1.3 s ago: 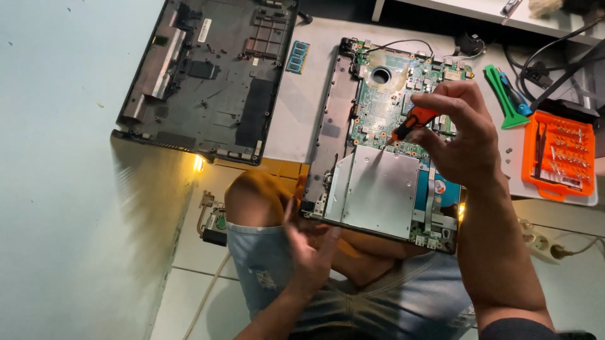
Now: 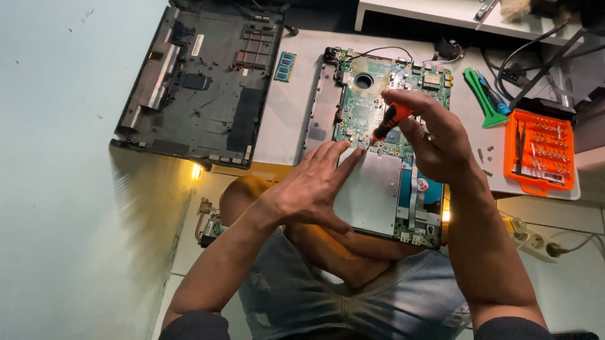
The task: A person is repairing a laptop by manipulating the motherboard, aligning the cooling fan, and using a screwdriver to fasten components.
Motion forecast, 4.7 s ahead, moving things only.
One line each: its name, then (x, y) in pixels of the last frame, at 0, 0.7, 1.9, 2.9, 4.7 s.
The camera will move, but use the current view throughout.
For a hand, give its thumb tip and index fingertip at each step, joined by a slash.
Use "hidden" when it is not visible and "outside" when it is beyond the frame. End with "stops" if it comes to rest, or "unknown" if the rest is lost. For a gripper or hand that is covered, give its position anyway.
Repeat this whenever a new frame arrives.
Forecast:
orange and black screwdriver: (390, 120) (392, 125) (444, 123) (527, 176) hidden
silver optical drive: (364, 192) (364, 192) (364, 192) (357, 194) (277, 106)
left hand: (348, 235)/(362, 146) (348, 232)/(357, 141) (358, 217)/(360, 143) (330, 240)/(361, 154) (298, 143)/(254, 81)
right hand: (395, 125)/(390, 93) (394, 128)/(390, 95) (460, 120)/(482, 89) (558, 182)/(592, 161) unknown

